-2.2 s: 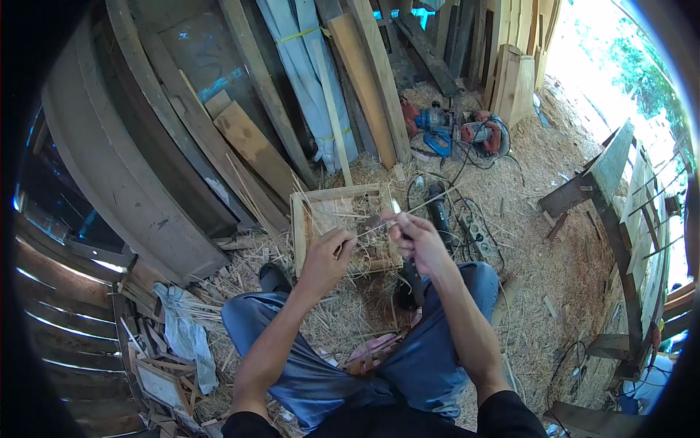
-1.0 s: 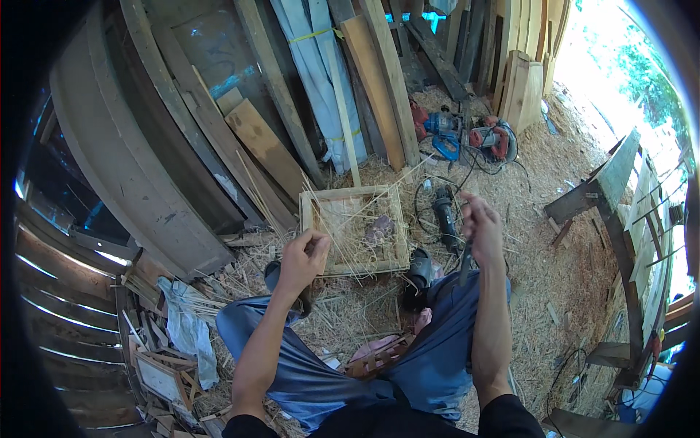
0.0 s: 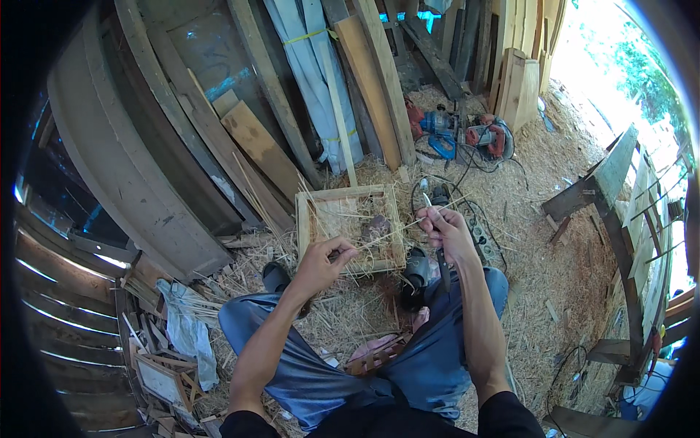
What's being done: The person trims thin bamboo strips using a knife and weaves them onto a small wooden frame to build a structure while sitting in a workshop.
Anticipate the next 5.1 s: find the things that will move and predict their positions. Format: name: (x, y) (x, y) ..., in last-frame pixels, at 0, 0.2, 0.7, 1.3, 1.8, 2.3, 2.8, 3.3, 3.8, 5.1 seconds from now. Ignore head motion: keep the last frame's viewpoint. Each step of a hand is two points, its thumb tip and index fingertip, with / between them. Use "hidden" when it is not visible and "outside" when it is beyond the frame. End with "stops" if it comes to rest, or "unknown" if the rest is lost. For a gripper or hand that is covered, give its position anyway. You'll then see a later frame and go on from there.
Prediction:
knife with dark handle: (439, 241) (442, 239) (446, 238) (396, 236) (465, 223) (401, 238) (422, 241) (416, 244) (455, 234) (406, 251)
thin whittled bamboo stick: (400, 229) (398, 231) (341, 181) (343, 199) (383, 203) (398, 213) (409, 215) (406, 220) (398, 233) (401, 218)
left hand: (354, 251)/(352, 248) (349, 255)/(346, 251) (315, 233)/(316, 233) (348, 202)/(349, 202) (301, 198)/(301, 198) (377, 236)/(375, 236) (368, 240)/(367, 237) (373, 240)/(370, 237) (351, 253)/(351, 251) (363, 245)/(364, 237)
right hand: (430, 205)/(420, 213) (435, 205)/(424, 213) (438, 203)/(437, 207) (388, 237)/(390, 237) (462, 193)/(457, 196) (393, 216)/(384, 216) (418, 208)/(405, 208) (409, 213)/(397, 218) (455, 199)/(443, 203) (396, 218)/(385, 225)

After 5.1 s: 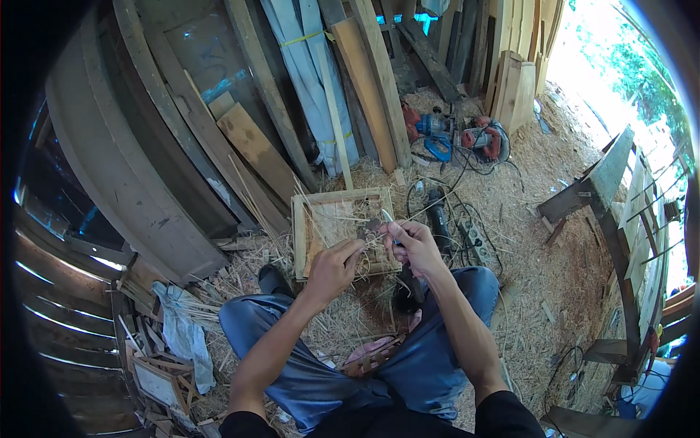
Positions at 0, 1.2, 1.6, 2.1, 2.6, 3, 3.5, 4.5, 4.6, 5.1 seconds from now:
knife with dark handle: (402, 254) (439, 243) (443, 243) (435, 227) (387, 244) (393, 251) (425, 223) (382, 247) (379, 247) (361, 263)
thin whittled bamboo stick: (398, 221) (394, 238) (390, 239) (338, 181) (327, 190) (321, 224) (337, 207) (311, 209) (316, 201) (322, 228)
left hand: (360, 248)/(361, 240) (342, 258)/(343, 252) (341, 260)/(342, 254) (325, 230)/(331, 233) (347, 214)/(351, 216) (262, 189)/(264, 189) (259, 191)/(261, 191) (352, 237)/(354, 238) (345, 232)/(346, 234) (337, 245)/(336, 246)
right hand: (393, 221)/(381, 228) (432, 211)/(422, 218) (434, 211)/(426, 216) (424, 212)/(423, 217) (372, 249)/(378, 245) (378, 254)/(380, 246) (410, 222)/(409, 217) (361, 245)/(362, 246) (357, 250)/(359, 250) (349, 270)/(356, 268)

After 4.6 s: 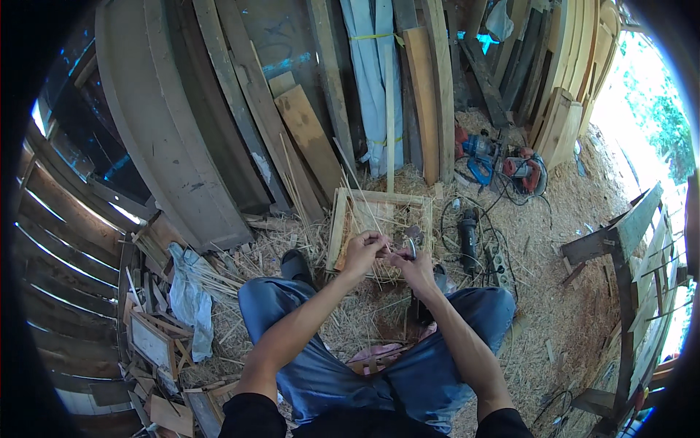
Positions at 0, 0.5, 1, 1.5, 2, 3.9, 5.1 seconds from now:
knife with dark handle: (413, 254) (390, 266) (405, 257) (381, 269) (286, 271) (468, 219) (444, 224)
thin whittled bamboo stick: (362, 197) (360, 224) (359, 224) hidden hidden hidden hidden
long flat bamboo strip: hidden hidden hidden hidden hidden (327, 145) (423, 209)
left hand: (384, 233)/(384, 236) (370, 244)/(369, 245) (367, 238)/(365, 239) (329, 226)/(329, 224) (242, 275)/(247, 276) (219, 94)/(204, 87) (362, 234)/(351, 240)
right hand: (393, 253)/(394, 253) (377, 270)/(384, 270) (395, 245)/(399, 238) (369, 241)/(367, 236) (262, 263)/(264, 267) (441, 212)/(438, 213) (423, 210)/(421, 211)

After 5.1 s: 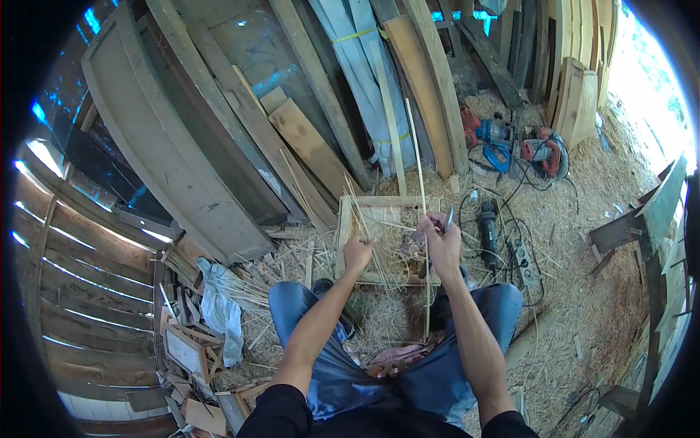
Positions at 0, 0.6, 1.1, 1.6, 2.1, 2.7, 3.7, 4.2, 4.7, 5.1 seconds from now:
knife with dark handle: (447, 228) (426, 231) (412, 236) (373, 257) (433, 236) (485, 153) (406, 246) (425, 228) (417, 236) (413, 234)
long flat bamboo strip: (424, 214) (417, 229) (408, 234) (367, 241) (352, 231) (350, 229) (401, 233) (417, 226) (399, 230) (401, 237)
bundle of thin bamboo sticks: (362, 226) (356, 210) (344, 192) (353, 200) (335, 194) (329, 192) (364, 193) (365, 203) (374, 222) (369, 229)
clump of bamboo shavings: (402, 245) (402, 245) (402, 245) (402, 245) (403, 243) (465, 164) hidden hidden hidden hidden
left hand: (374, 238)/(364, 245) (359, 228)/(363, 232) (349, 208)/(353, 210) (356, 209)/(362, 212) (342, 203)/(348, 207) (340, 201)/(346, 203) (370, 196)/(375, 197) (369, 207)/(370, 204) (382, 223)/(377, 221) (374, 229)/(372, 231)
right hand: (424, 215)/(423, 216) (410, 221)/(410, 223) (398, 230)/(404, 224) (365, 252)/(370, 244) (397, 254)/(393, 217) (471, 162)/(474, 146) (396, 244)/(399, 245) (412, 222)/(414, 221) (401, 234)/(405, 233) (403, 232)/(405, 230)

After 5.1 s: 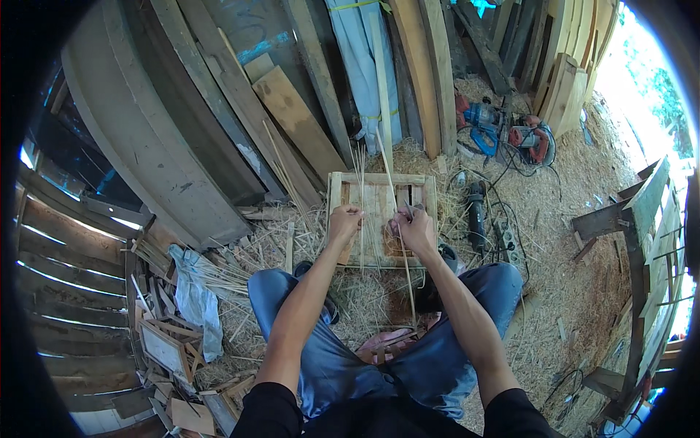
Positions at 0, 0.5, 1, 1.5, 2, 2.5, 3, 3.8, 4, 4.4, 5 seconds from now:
knife with dark handle: (409, 215) (410, 215) (404, 222) (406, 226) (406, 219) (406, 220) (403, 220) (395, 209) hidden hidden hidden
long flat bamboo strip: (397, 217) (396, 217) (378, 207) (377, 204) (378, 206) (371, 204) (369, 203) (378, 203) (387, 208) (382, 214) (369, 218)
left hand: (364, 209)/(362, 210) (359, 208)/(360, 210) (356, 182)/(358, 183) (367, 188)/(369, 185) (344, 168)/(346, 163) (343, 171)/(346, 168) (343, 171)/(347, 169) (384, 209)/(383, 196) (379, 208)/(376, 194) (368, 215)/(364, 208) (388, 225)/(393, 211)
right hand: (399, 212)/(400, 210) (397, 211)/(398, 210) (381, 207)/(382, 208) (382, 213)/(380, 209) (387, 214)/(388, 212) (382, 220)/(385, 214) (379, 219)/(382, 214) (395, 207)/(393, 201) (401, 210)/(395, 205) (406, 220)/(398, 213) (408, 220)/(406, 218)

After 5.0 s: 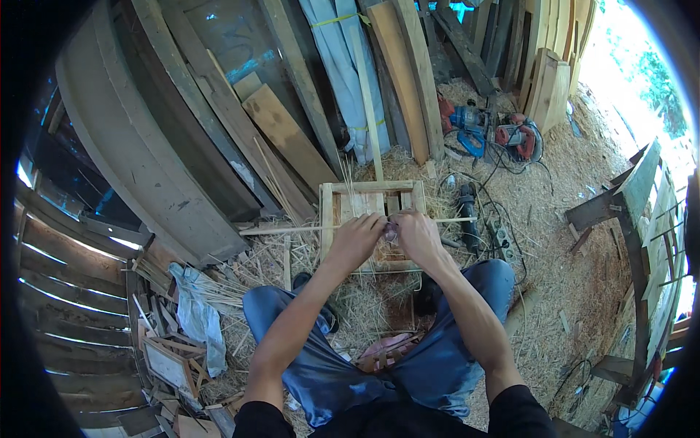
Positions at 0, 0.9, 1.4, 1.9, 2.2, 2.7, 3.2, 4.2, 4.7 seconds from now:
knife with dark handle: hidden (415, 208) (404, 212) (443, 189) (376, 206) (389, 194) (367, 196) (362, 198) (367, 202)
long flat bamboo strip: (359, 224) (338, 218) (338, 222) (335, 218) (336, 215) (338, 216) (339, 226) stops
left hand: (377, 230)/(381, 216) (358, 207)/(355, 207) (362, 208)/(360, 210) (352, 203)/(350, 210) (350, 201)/(349, 211) (356, 205)/(356, 212) (361, 212)/(358, 219) (357, 209)/(356, 215) (355, 209)/(353, 217)
right hand: (397, 225)/(395, 222) (415, 210)/(412, 201) (392, 213)/(395, 195) (436, 198)/(438, 180) (391, 225)/(381, 202) (385, 213)/(386, 195) (377, 224)/(375, 190) (373, 215)/(369, 181) (379, 229)/(376, 188)

